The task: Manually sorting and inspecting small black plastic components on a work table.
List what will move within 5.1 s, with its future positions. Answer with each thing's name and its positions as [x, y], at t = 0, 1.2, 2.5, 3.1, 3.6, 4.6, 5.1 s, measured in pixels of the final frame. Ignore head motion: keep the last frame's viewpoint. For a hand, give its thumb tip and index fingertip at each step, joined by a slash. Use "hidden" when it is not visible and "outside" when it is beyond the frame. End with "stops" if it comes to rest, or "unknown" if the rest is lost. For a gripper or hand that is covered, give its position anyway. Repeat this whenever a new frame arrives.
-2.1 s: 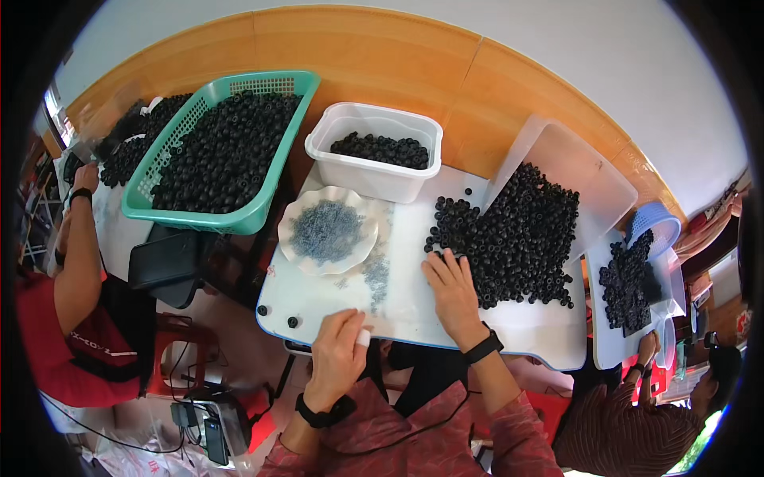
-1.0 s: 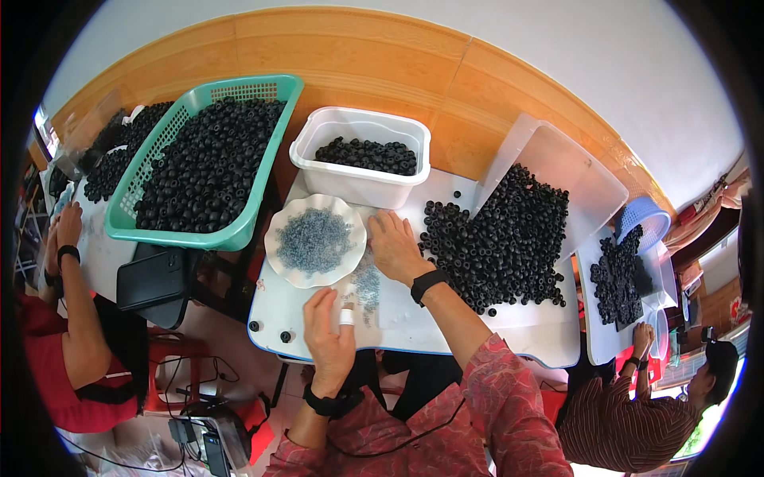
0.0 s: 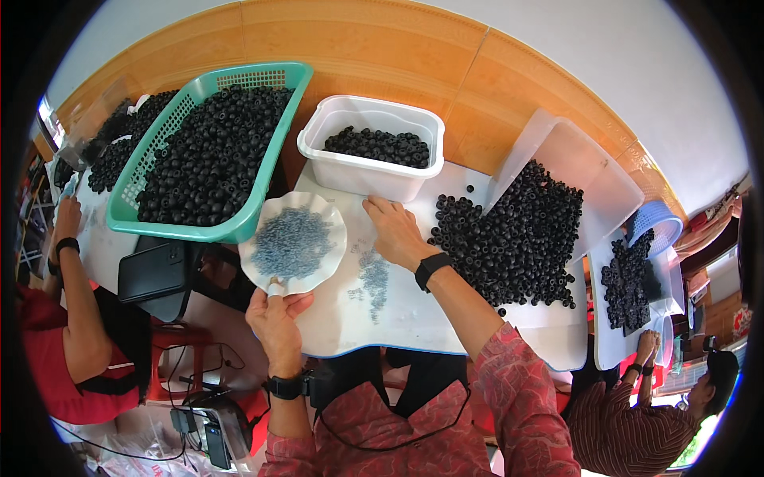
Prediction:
white scalloped dish of clear parts: [292, 242] [265, 257] [307, 228] stops
left hand: [276, 283]/[285, 277] [248, 298]/[255, 290] [288, 264]/[297, 257] [293, 272]/[296, 265] [300, 274]/[299, 263] [299, 274]/[296, 264] [363, 302]/[354, 273]
right hand: [381, 231]/[366, 206] [332, 238]/[331, 223] [373, 232]/[372, 222] [388, 232]/[380, 210] [397, 226]/[386, 203] [378, 275]/[370, 262] [410, 336]/[411, 314]

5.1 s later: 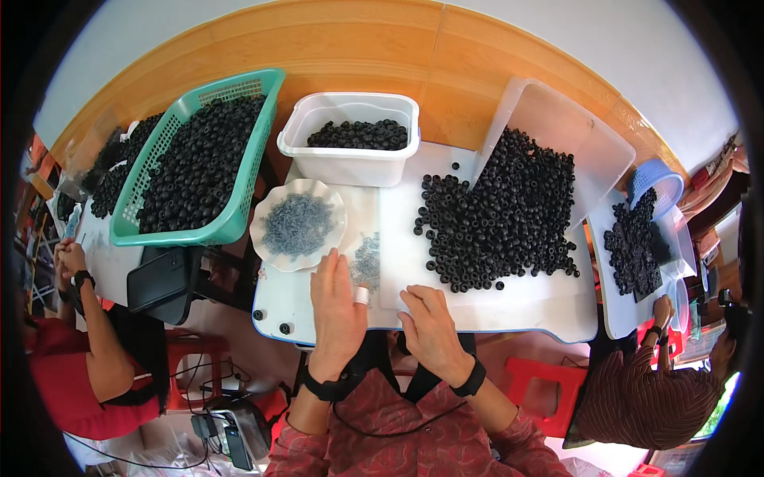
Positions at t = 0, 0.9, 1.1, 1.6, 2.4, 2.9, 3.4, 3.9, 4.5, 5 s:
small heap of clear bluish parts: [368, 262] [368, 248] [370, 243] [372, 242] [370, 243] [381, 251] [379, 249] [377, 259] stops
left hand: [355, 288]/[342, 259] [402, 287]/[372, 251] [406, 286]/[382, 250] [414, 276]/[407, 243] [405, 278]/[398, 239] [382, 288]/[367, 251] [392, 298]/[396, 259] [364, 314]/[362, 283] [382, 315]/[379, 280] [379, 303]/[383, 275]

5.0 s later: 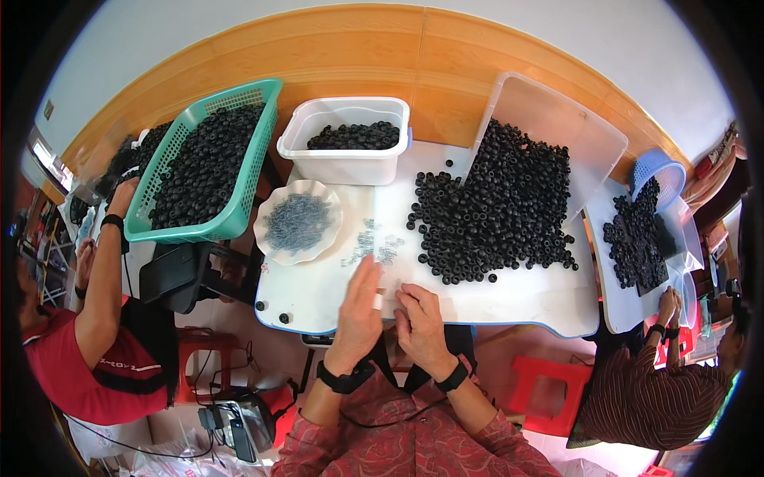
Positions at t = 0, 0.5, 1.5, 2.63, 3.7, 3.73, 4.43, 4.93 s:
left hand: [374, 294]/[377, 266] [359, 308]/[365, 291] [384, 322]/[390, 307] [384, 325]/[387, 310] [378, 325]/[381, 309] [379, 325]/[381, 309] [409, 276]/[419, 256] [415, 280]/[417, 266]
right hand: [403, 313]/[400, 293] [409, 314]/[409, 298] [487, 294]/[488, 280] [428, 281]/[426, 269] [405, 288]/[408, 275] [404, 288]/[408, 276] [442, 308]/[443, 301] [440, 312]/[442, 302]

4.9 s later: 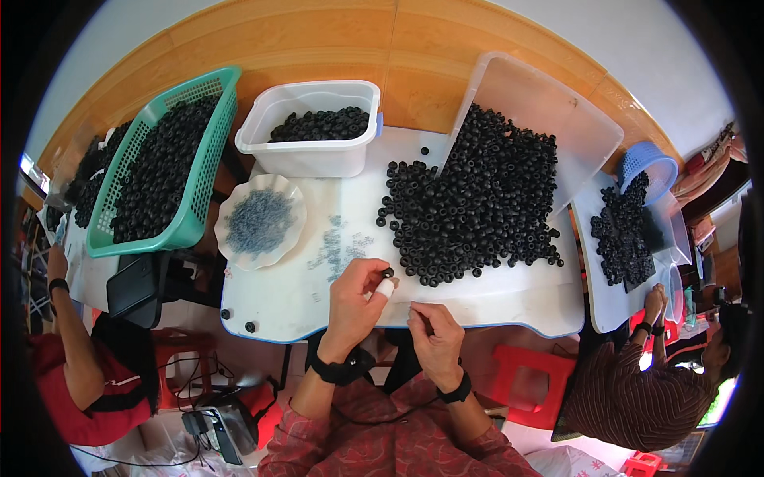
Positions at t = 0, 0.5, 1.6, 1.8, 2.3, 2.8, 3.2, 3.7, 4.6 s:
black plastic wheel: [388, 273] [364, 309] [370, 332] [374, 333] [382, 336] [383, 336] [381, 335] [376, 334] [369, 340]
tiny clear plastic insert: [411, 305] [389, 322] [375, 336] [378, 336] hidden hidden hidden hidden hidden
left hand: [387, 282]/[387, 267] [362, 316]/[366, 299] [365, 337]/[366, 323] [371, 339]/[371, 323] [379, 342]/[381, 327] [378, 342]/[383, 323] [373, 342]/[379, 324] [368, 338]/[376, 324] [358, 339]/[372, 327]
right hand: [415, 315]/[416, 305] [398, 329]/[398, 319] [382, 345]/[381, 333] [384, 346]/[384, 333] [393, 344]/[391, 332] [391, 342]/[391, 335] [393, 336]/[389, 335] [387, 336]/[387, 333] [382, 350]/[381, 337]

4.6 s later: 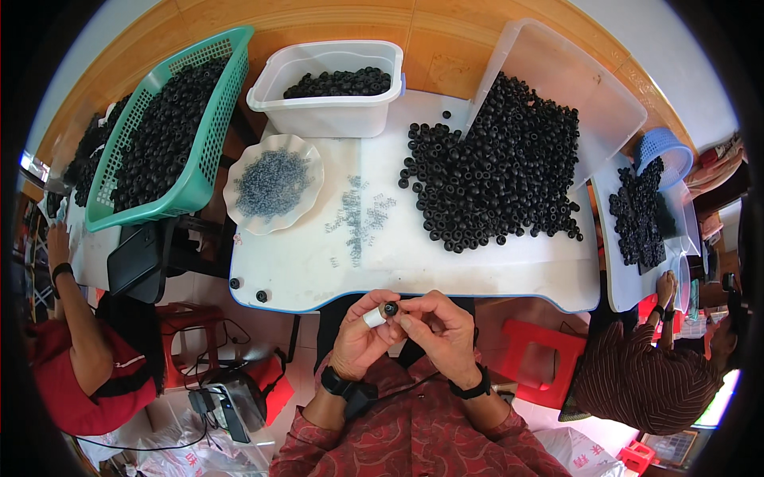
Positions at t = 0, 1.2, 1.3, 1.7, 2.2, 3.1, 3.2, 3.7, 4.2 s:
black plastic wheel: [390, 309] [403, 309] [404, 309] [409, 303] stops
small black plastic cap: hidden hidden hidden hidden hidden [489, 242] [485, 250] [451, 272] [434, 272]
left hand: [379, 308]/[393, 294] [395, 311]/[402, 297] [398, 312]/[405, 298] [402, 304]/[409, 292] stops
right hand: [404, 319]/[404, 305] [411, 312]/[411, 310] [412, 312]/[413, 311] [435, 291]/[434, 290] [493, 247]/[495, 238] [492, 248]/[495, 244] [488, 256]/[491, 253] [454, 277]/[457, 272] [436, 278]/[438, 270]

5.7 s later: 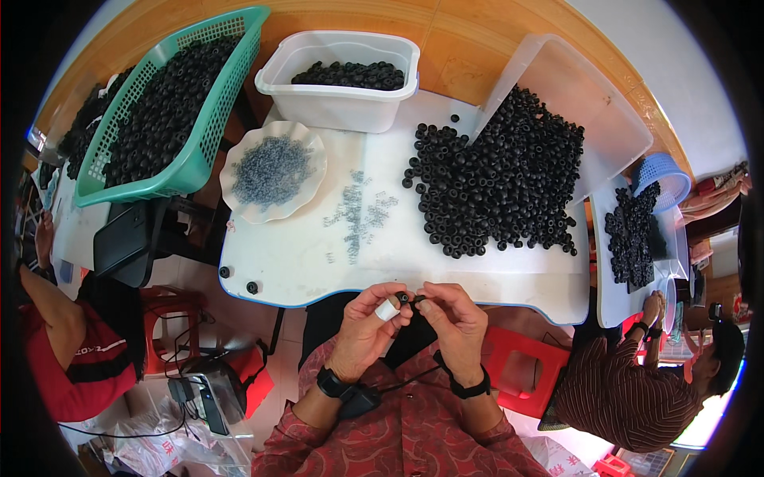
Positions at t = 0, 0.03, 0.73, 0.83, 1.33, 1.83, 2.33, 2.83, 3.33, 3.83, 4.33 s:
right hand: [426, 305]/[426, 286] [426, 305]/[427, 286] [423, 309]/[428, 291] [423, 309]/[428, 291] [422, 311]/[429, 296] [422, 311]/[428, 298] [422, 310]/[428, 297] [424, 306]/[428, 295] [424, 307]/[428, 298] [423, 310]/[426, 303] [419, 314]/[421, 303]

